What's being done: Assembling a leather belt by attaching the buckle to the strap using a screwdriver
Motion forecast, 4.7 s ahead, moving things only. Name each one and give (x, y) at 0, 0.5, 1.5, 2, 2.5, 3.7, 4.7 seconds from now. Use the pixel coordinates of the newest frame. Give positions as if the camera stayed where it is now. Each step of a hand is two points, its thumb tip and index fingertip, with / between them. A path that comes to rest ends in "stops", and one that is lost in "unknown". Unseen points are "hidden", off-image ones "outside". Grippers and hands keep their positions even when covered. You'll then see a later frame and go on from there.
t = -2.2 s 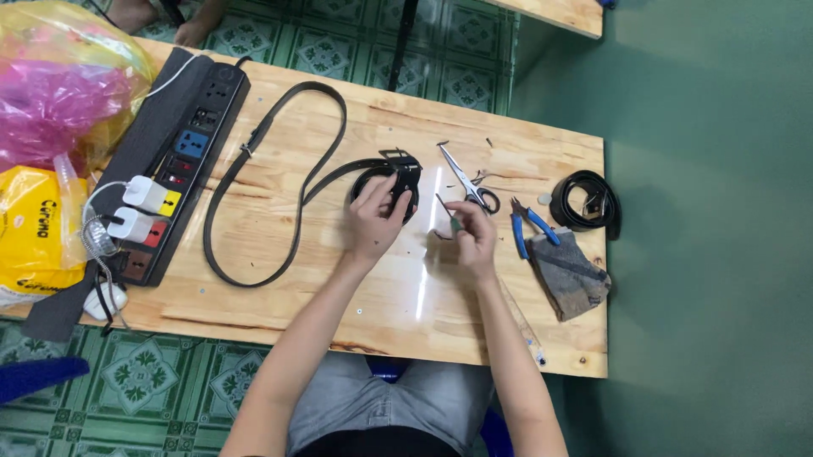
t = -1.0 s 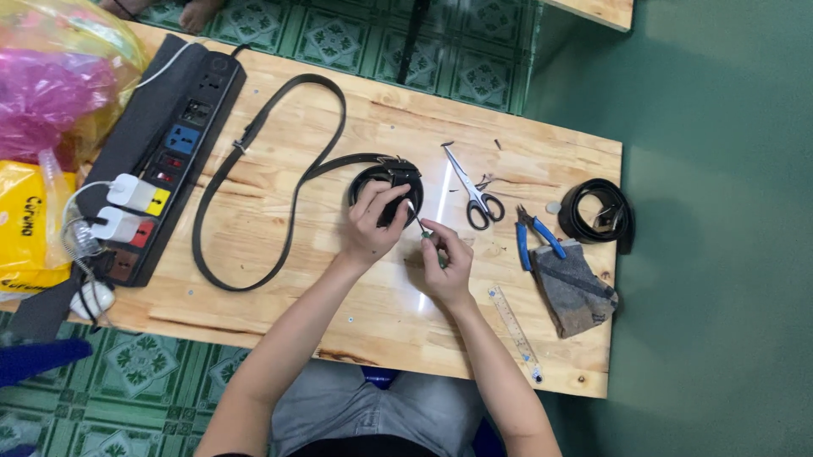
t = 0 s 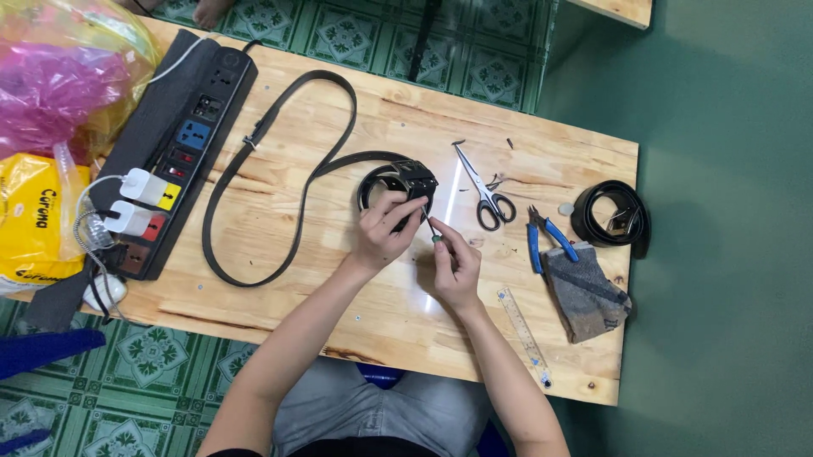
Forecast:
coiled black leather belt with buckle: (401, 182) (401, 185) (388, 191) stops
left hand: (416, 203)/(424, 199) (416, 208)/(420, 209) (410, 213)/(419, 215) (414, 210)/(421, 211) (414, 209)/(420, 204) (413, 211)/(420, 212) (415, 216)/(419, 218)
right hand: (442, 243)/(432, 220) (438, 244)/(429, 221) (435, 246)/(428, 231) (437, 239)/(435, 233) (443, 238)/(440, 231) (446, 239)/(446, 222) (439, 239)/(447, 229)

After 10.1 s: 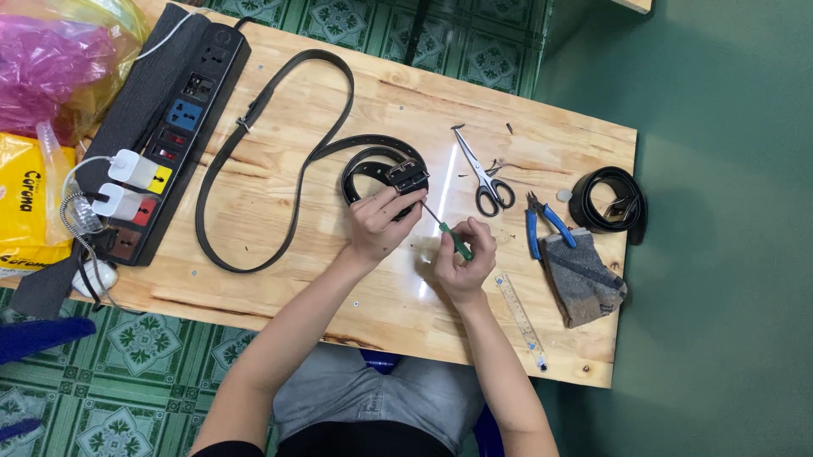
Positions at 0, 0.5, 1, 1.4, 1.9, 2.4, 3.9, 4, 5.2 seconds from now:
coiled black leather belt with buckle: (391, 174) (392, 175) (392, 175) (392, 175) (390, 175) (391, 174) (405, 185) stops
green-handled screwdriver: (447, 230) (452, 227) (451, 228) (449, 228) (447, 228) (479, 219) (470, 232) (471, 231) (465, 220)
left hand: (418, 196)/(426, 196) (416, 197)/(425, 198) (418, 196)/(424, 198) (418, 196)/(424, 195) (415, 195)/(423, 195) (420, 194)/(423, 194) (435, 219)/(434, 218) (436, 219)/(433, 220) (432, 205)/(434, 188)
right hand: (448, 232)/(472, 217) (459, 228)/(465, 216) (451, 228)/(457, 217) (451, 228)/(447, 221) (444, 231)/(455, 217) (474, 220)/(473, 214) (436, 215)/(438, 213) (436, 216)/(439, 215) (465, 208)/(471, 193)

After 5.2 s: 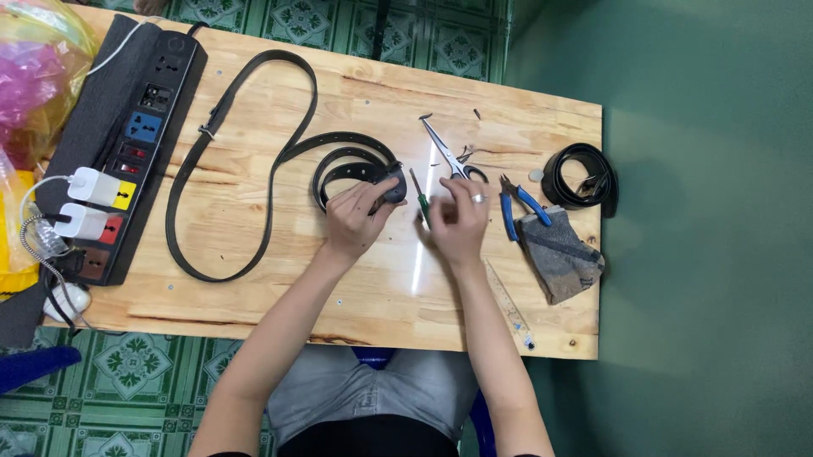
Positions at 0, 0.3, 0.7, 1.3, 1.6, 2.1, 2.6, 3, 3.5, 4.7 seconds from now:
coiled black leather belt with buckle: (373, 178) (378, 179) (379, 181) (377, 187) (386, 194) (395, 197) (397, 199) (396, 200) (374, 182) (384, 194)
green-handled screwdriver: (423, 202) (412, 187) stops
small black belt keeper loop: hidden hidden hidden hidden (399, 192) (409, 199) (418, 194) (419, 193) hidden (415, 202)
left hand: (401, 194)/(401, 177) (394, 196)/(405, 189) (390, 194)/(400, 187) (403, 220)/(398, 203) (403, 213)/(404, 205) (402, 207)/(407, 201) (409, 208)/(406, 184) (408, 212)/(405, 187) (372, 183)/(370, 173) (407, 210)/(405, 173)
right hand: (437, 195)/(441, 179) (394, 214)/(414, 180) (403, 212)/(419, 183) (415, 214)/(404, 192) (412, 213)/(413, 201) (420, 212)/(414, 210) (413, 213)/(416, 210) (418, 212)/(423, 209) (464, 191)/(467, 190) (413, 216)/(443, 194)

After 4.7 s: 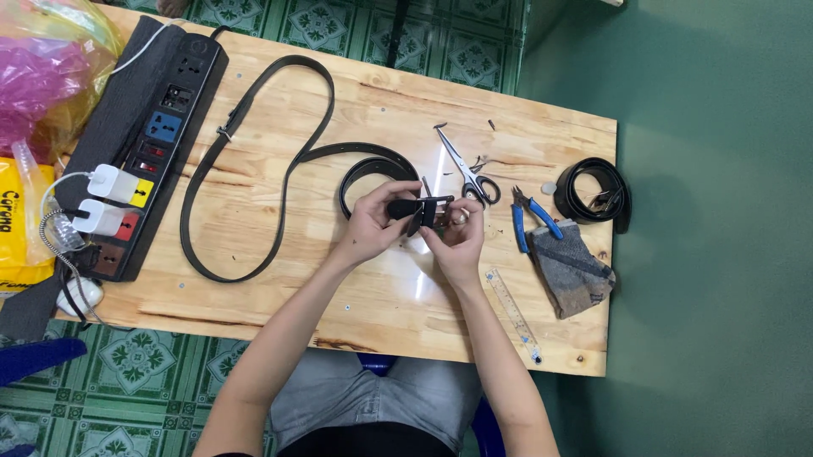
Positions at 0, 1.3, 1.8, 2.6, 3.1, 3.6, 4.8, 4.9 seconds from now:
coiled black leather belt with buckle: (398, 203) (400, 204) (402, 203) (396, 205) (387, 191) (383, 184) stops
small black belt keeper loop: (428, 212) (445, 217) (449, 217) (443, 216) (475, 210) (525, 202) hidden hidden
left hand: (420, 220)/(419, 184) (419, 210)/(426, 192) (420, 207)/(426, 192) (417, 210)/(422, 193) (400, 194)/(400, 170) (383, 187)/(376, 162) stops
right hand: (425, 226)/(456, 205) (428, 231)/(439, 190) (433, 230)/(443, 216) (449, 207)/(441, 204) (476, 203)/(471, 196) (527, 202)/(534, 180) (489, 200)/(485, 193) (489, 200)/(485, 193)

